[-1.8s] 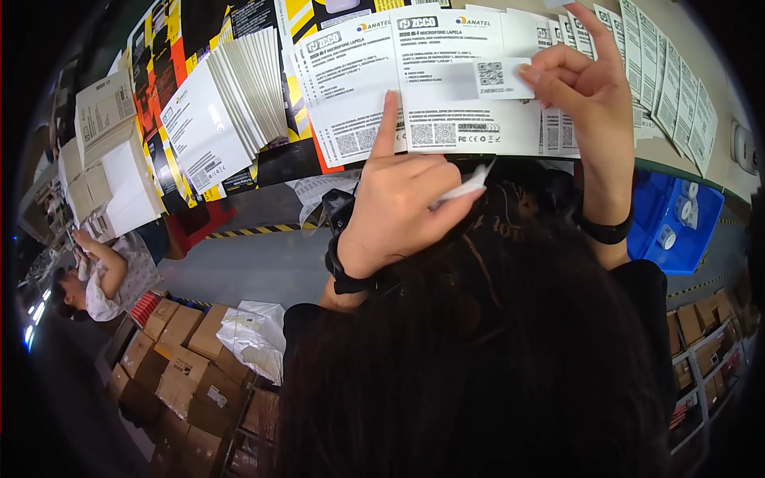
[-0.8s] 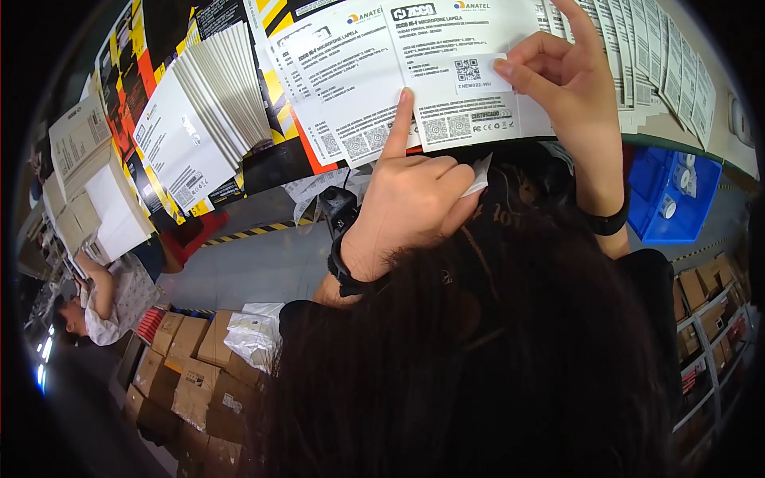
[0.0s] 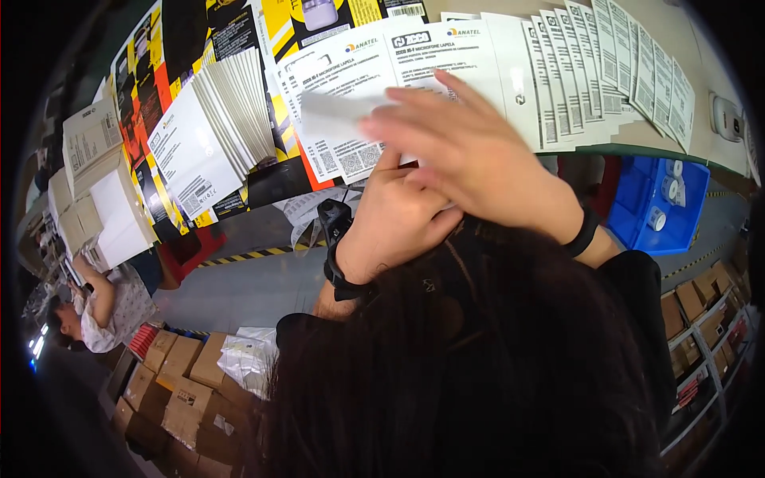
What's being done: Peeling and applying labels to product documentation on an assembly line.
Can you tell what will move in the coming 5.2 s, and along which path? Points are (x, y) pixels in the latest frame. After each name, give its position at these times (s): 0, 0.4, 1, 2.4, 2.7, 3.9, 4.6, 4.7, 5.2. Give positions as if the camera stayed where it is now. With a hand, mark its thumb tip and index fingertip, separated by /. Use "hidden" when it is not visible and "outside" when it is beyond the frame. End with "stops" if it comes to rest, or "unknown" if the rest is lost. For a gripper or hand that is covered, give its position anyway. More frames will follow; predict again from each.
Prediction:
white label backing strip: (448, 201) (444, 214) (495, 197) (468, 174) (471, 194) (396, 389) (438, 287) (442, 280) (404, 205)
QR code sticker: (335, 110) (478, 23) (503, 62) (477, 92) (474, 97) (557, 78) stops
QR code sticker: hidden hidden hidden hidden hidden hidden (433, 234) (439, 219) (394, 14)
white printed product card: (460, 74) (534, 84) (483, 52) stops
white printed product card: (349, 86) (375, 107) (471, 97) (471, 91) (476, 96) (549, 66) stops
left hand: (456, 198)/(443, 200) (438, 222)/(419, 229) (484, 212)/(471, 214) (459, 187)/(448, 189) (466, 205)/(456, 207) (422, 395)/(396, 400) (443, 253)/(416, 247) (450, 237)/(423, 234) (432, 189)/(391, 174)
right hand: (421, 155)/(386, 97) (506, 135)/(492, 62) (532, 91)/(533, 62) (478, 91)/(506, 88) (498, 92)/(534, 94) (436, 355)/(404, 308) (482, 227)/(490, 205) (489, 214)/(492, 184) (482, 209)/(446, 45)

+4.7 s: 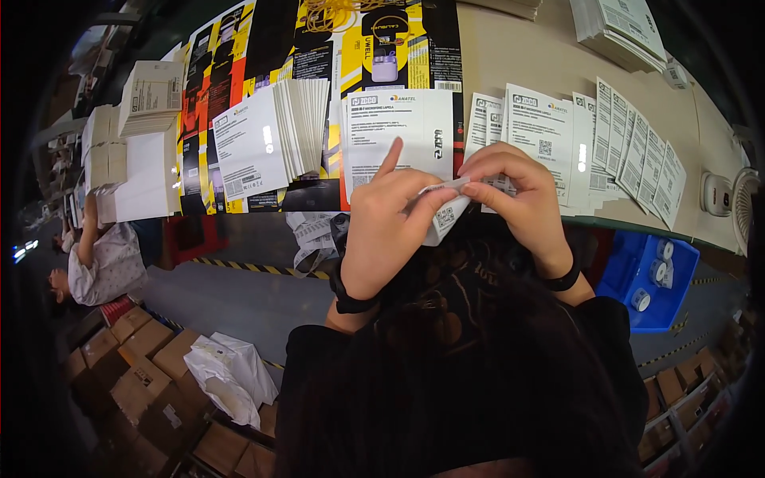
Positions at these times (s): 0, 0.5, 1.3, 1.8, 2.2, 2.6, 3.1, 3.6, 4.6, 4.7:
white label backing strip: (443, 215) (434, 178) (429, 177) (455, 217) (441, 215) (437, 210) (434, 209) (427, 212) (403, 223) (402, 223)
QR code sticker: (447, 185) (448, 103) (501, 80) (516, 81) (483, 100) (464, 108) (456, 111) (456, 110) (379, 143) (384, 143)
QR code sticker: hidden (455, 168) (462, 141) (489, 126) (459, 149) (438, 148) (433, 148) (430, 152) (427, 159) (428, 159)
white printed product card: (400, 136) (400, 136) (400, 136) (439, 153) (451, 155) (444, 155) (440, 153) (436, 155) (428, 157) (429, 158)
left hand: (450, 192)/(439, 191) (447, 171)/(432, 163) (444, 179)/(431, 174) (455, 216)/(446, 215) (440, 215)/(432, 215) (437, 210)/(428, 209) (430, 209)/(422, 207) (427, 211)/(417, 211) (408, 220)/(400, 221) (406, 220)/(398, 220)
right hand: (468, 188)/(470, 174) (466, 186)/(464, 119) (485, 134)/(517, 81) (507, 126)/(526, 94) (477, 148)/(497, 111) (452, 149)/(470, 115) (444, 151)/(465, 117) (446, 149)/(461, 114) (410, 181)/(403, 140) (409, 189)/(399, 147)

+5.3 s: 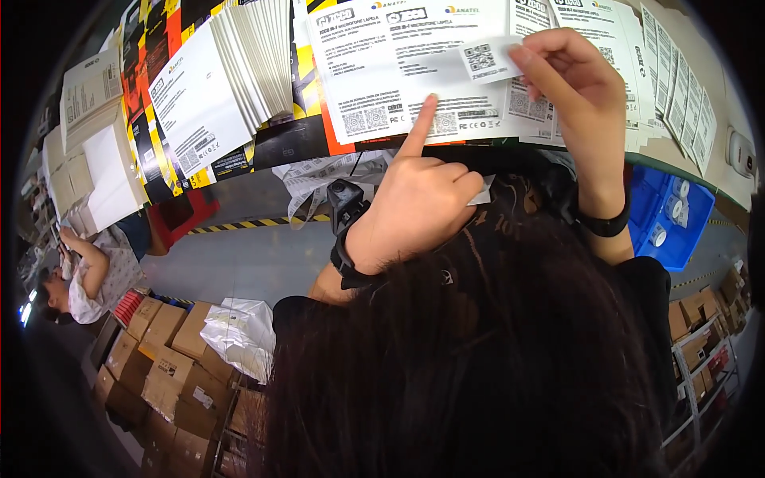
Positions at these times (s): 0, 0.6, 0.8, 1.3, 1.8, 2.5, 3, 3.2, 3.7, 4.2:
white label backing strip: (482, 191) (469, 180) (468, 178) (466, 175) (469, 174) (469, 175) (476, 171) (479, 176) (485, 185) (472, 203)
QR code sticker: (488, 60) (466, 66) (466, 67) (463, 65) (463, 64) (463, 65) (467, 61) (467, 61) (476, 69) hidden
left hand: (466, 192)/(453, 199) (450, 186)/(443, 185) (450, 181)/(443, 182) (449, 182)/(442, 179) (450, 182)/(446, 176) (451, 183)/(446, 178) (459, 181)/(456, 175) (462, 182)/(461, 180) (467, 194)/(473, 183) (456, 210)/(454, 208)
right hand: (525, 63)/(522, 48) (494, 67)/(497, 64) (493, 68)/(497, 66) (487, 65)/(492, 63) (488, 65)/(493, 64) (486, 67)/(490, 65) (479, 89)/(513, 52) (485, 99)/(519, 48) (502, 60)/(543, 46) (458, 136)/(450, 44)

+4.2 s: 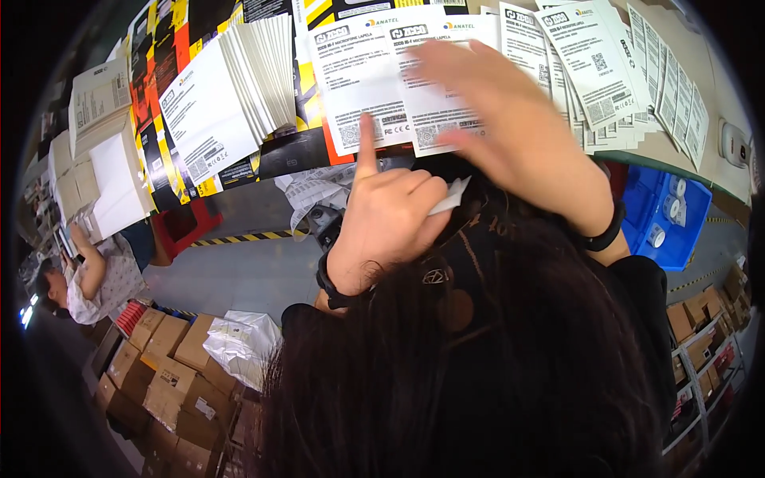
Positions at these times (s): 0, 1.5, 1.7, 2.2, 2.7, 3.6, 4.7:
white label backing strip: (451, 197) (463, 121) (477, 107) (513, 124) (534, 126) (483, 180) (419, 175)
QR code sticker: hidden (534, 82) outside (522, 5) outside (484, 11) hidden
QR code sticker: hidden hidden (482, 97) (519, 84) (527, 79) (453, 79) (375, 102)
white printed product card: (445, 81) (483, 46) stops
white printed product card: (361, 81) (361, 81) (361, 81) (361, 81) (361, 81) (411, 93) (391, 99)
left hand: (438, 204)/(435, 202) (494, 128)/(475, 91) (503, 113)/(482, 82) (518, 93)/(514, 70) (530, 94)/(507, 88) (474, 187)/(455, 184) (411, 180)/(396, 181)
right hand: (432, 139)/(420, 67) (562, 62)/(565, 23) (584, 52)/outside (537, 107)/(543, 18) (552, 82)/(570, 4) (473, 73)/(491, 14) (393, 99)/(404, 34)

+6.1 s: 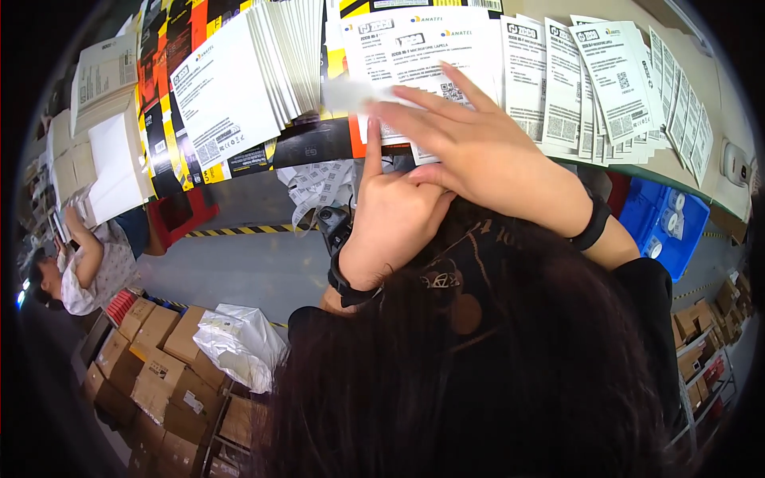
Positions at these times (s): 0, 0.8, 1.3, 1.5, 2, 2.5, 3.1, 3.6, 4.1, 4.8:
white label backing strip: hidden (464, 192) (445, 184) (446, 183) (447, 182) (447, 182) (452, 235) (517, 244) (596, 217) hidden
QR code sticker: (354, 93) (428, 83) (409, 81) (408, 82) (406, 82) (411, 77) hidden hidden hidden hidden
white printed product card: (445, 84) (499, 34) (499, 34) (499, 34) (499, 34) (499, 34) (499, 34) hidden hidden hidden
white printed product card: (373, 66) (415, 82) (395, 85) (395, 84) (396, 83) (398, 78) (426, 74) (660, 109) hidden hidden
small bunch of white printed product cards: hidden hidden hidden hidden hidden hidden hidden (191, 95) (191, 95) (499, 68)
left hand: (447, 189)/(433, 190) (446, 192)/(431, 203) (424, 185)/(415, 197) unknown
right hand: (424, 166)/(383, 98) (440, 75)/(444, 71) (417, 68)/(424, 66) (416, 70)/(423, 67) (408, 74)/(425, 67) (438, 76)/(453, 25) (403, 161)/(376, 111) (595, 224)/(620, 91) (657, 229)/(684, 131) (672, 200)/(695, 113)

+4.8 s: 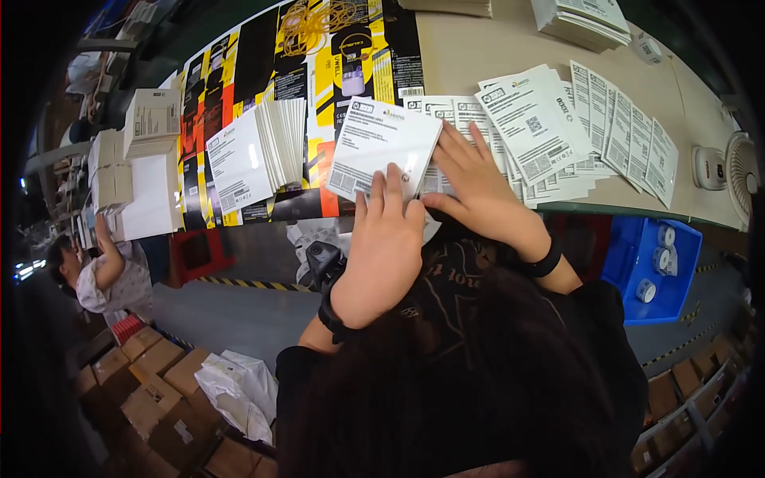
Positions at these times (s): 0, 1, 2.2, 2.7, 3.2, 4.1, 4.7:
white label backing strip: hidden (367, 191) (365, 178) (350, 181) (338, 183) hidden hidden
QR code sticker: hidden hidden (364, 179) (351, 167) (341, 167) (351, 136) (353, 135)
left hand: (402, 217)/(400, 208) (352, 179)/(339, 157) (366, 179)/(355, 156) (356, 168)/(351, 152) (345, 171)/(339, 169) (363, 189)/(352, 190) (367, 187)/(354, 188)
right hand: (424, 196)/(426, 135) (424, 177)/(416, 124) (388, 182)/(387, 175) (371, 173)/(373, 167) (356, 159)/(358, 153) (358, 130)/(365, 130) (359, 132)/(369, 129)

